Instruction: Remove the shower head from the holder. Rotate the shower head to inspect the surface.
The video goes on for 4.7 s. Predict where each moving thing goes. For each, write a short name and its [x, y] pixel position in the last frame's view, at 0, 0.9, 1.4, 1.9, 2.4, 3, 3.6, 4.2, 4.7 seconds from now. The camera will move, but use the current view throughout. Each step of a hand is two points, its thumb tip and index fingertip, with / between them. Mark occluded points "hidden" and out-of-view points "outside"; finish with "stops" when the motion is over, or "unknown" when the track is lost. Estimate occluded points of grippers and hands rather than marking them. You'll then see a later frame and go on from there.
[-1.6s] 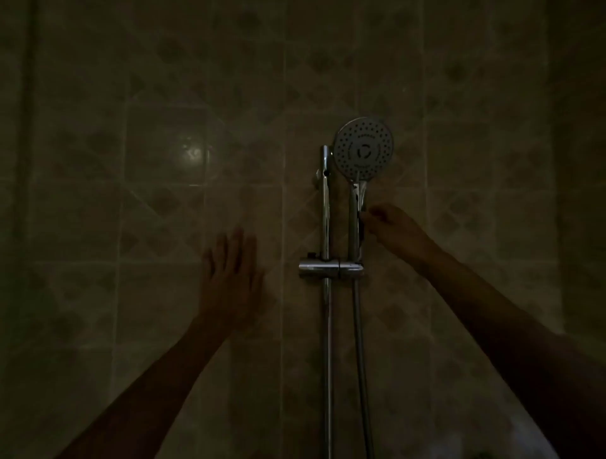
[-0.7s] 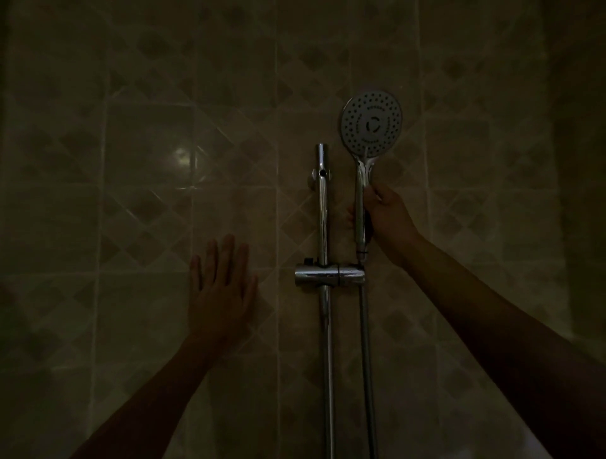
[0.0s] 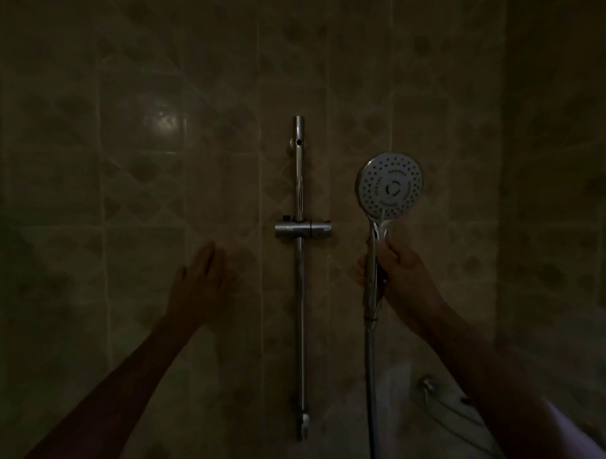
chrome handheld shower head: [388, 194] [354, 418] [359, 437] [362, 425] [360, 450] [364, 447] outside [380, 456] [383, 444]
metal shower hose: [370, 388] outside outside outside outside outside outside outside outside
left hand: [227, 281]/[218, 260] outside outside outside outside outside outside outside outside
right hand: [377, 242]/[364, 257] outside outside outside outside outside outside outside outside

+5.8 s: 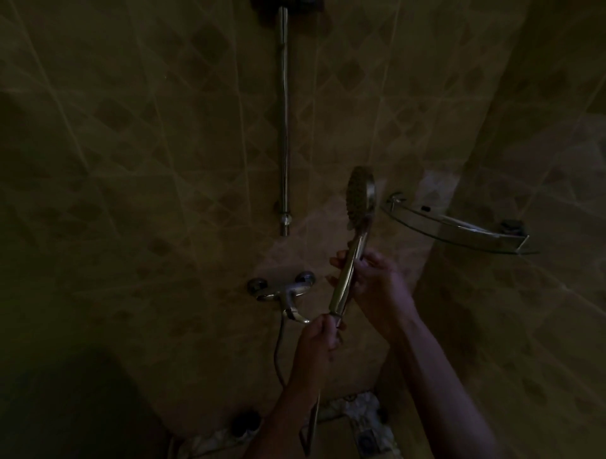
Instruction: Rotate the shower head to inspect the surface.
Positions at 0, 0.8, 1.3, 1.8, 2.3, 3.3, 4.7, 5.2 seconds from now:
chrome handheld shower head: [361, 205] [385, 216] [369, 210] [377, 205] [394, 208] [373, 198] [382, 203] [385, 191]
metal shower hose: [316, 407] [315, 403] [314, 402] [317, 407] [316, 406] [318, 406] [317, 397] [322, 384]
left hand: [331, 316]/[342, 329] [333, 312]/[344, 326] [330, 316]/[343, 325] [334, 314]/[345, 323] [331, 317]/[345, 324] [332, 312]/[345, 322] [334, 306]/[345, 316] [343, 301]/[352, 308]
right hand: [349, 264]/[345, 250] [347, 254]/[343, 245] [355, 260]/[350, 245] [358, 252]/[355, 242] [352, 248]/[347, 238] [360, 256]/[351, 247] [353, 251]/[354, 240] [364, 242]/[355, 231]

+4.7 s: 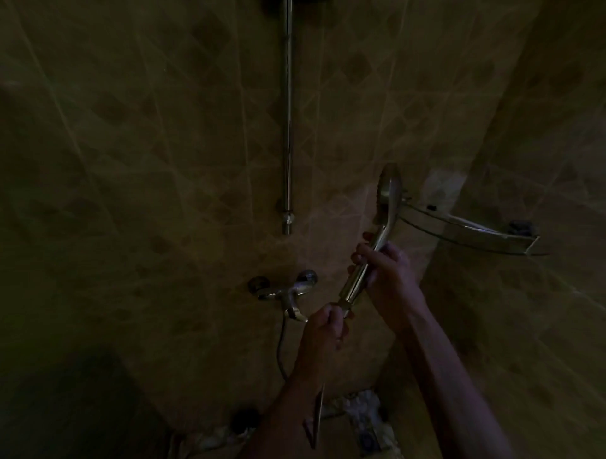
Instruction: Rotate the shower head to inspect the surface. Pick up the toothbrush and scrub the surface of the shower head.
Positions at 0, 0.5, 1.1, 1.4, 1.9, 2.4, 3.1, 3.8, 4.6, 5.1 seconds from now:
chrome handheld shower head: [389, 203] [392, 190] [404, 185] [388, 182] [384, 174] [388, 173] [433, 163] [442, 145] [445, 121] [446, 124]
metal shower hose: [320, 402] [325, 390] [325, 370] [328, 364] [331, 359] [329, 356] [331, 332] [350, 237] [342, 165] [334, 173]
left hand: [337, 308]/[349, 319] [347, 303]/[356, 310] [342, 285]/[351, 292] [343, 284]/[352, 290] [347, 278]/[357, 286] [348, 276]/[356, 286] [347, 259]/[353, 261] [364, 98]/[362, 100] outside unknown
right hand: [358, 252]/[359, 240] [369, 243]/[361, 231] [369, 230]/[364, 213] [363, 224]/[362, 210] [368, 227]/[362, 218] [368, 219]/[362, 213] [396, 206]/[392, 199] [414, 191]/[406, 182] [420, 170]/[410, 161] unknown

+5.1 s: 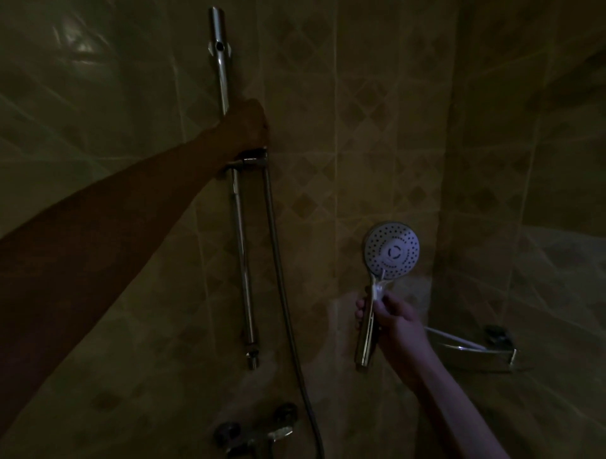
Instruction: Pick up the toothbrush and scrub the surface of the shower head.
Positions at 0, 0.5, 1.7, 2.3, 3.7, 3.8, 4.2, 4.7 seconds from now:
chrome handheld shower head: [382, 259] [384, 263] [352, 355] [351, 355] outside outside outside outside
metal shower hose: [292, 304] [285, 311] [313, 447] stops
white toothbrush with dark bristles: [452, 337] [452, 337] [452, 337] [431, 328] outside outside outside outside

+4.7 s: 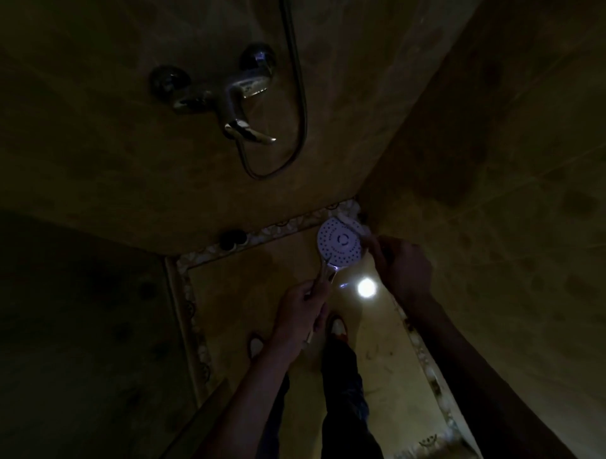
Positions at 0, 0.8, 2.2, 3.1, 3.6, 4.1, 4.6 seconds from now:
chrome handheld shower head: [339, 247] [335, 245] [318, 250] [304, 256] [304, 249] [303, 246] [300, 246]
white toothbrush with dark bristles: [359, 232] [336, 246] [317, 249] [323, 237] [310, 241] [302, 247] [300, 247]
left hand: [328, 282]/[326, 302] [322, 282]/[320, 303] [306, 285]/[304, 311] [294, 288]/[294, 319] [293, 282]/[291, 313] [293, 282]/[293, 306] [292, 281]/[289, 305]
right hand: [368, 235]/[371, 244] [343, 248]/[355, 254] [328, 245]/[340, 246] [339, 231]/[353, 234] [324, 236]/[340, 241] [322, 245]/[331, 241] [319, 243]/[327, 236]

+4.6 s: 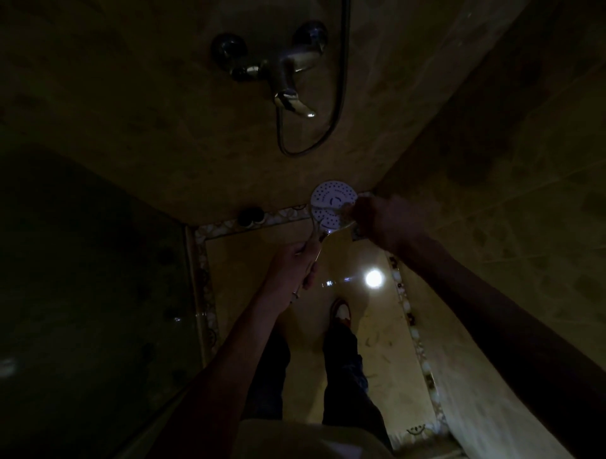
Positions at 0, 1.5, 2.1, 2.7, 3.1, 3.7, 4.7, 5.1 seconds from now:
white toothbrush with dark bristles: [334, 209] [346, 222] [357, 211] [360, 206] [368, 207] [358, 216] [374, 217] [366, 221]
left hand: [320, 242]/[316, 263] [320, 239]/[315, 264] [312, 244]/[306, 270] [319, 236]/[310, 270] [319, 232]/[312, 265] [317, 233]/[313, 262] [326, 236]/[322, 268] [318, 234]/[313, 265]
right hand: [349, 211]/[355, 207] [352, 225]/[361, 229] [367, 216]/[374, 221] [370, 211]/[377, 215] [377, 212]/[384, 218] [369, 224]/[376, 235] [383, 224]/[385, 235] [377, 231]/[382, 240]

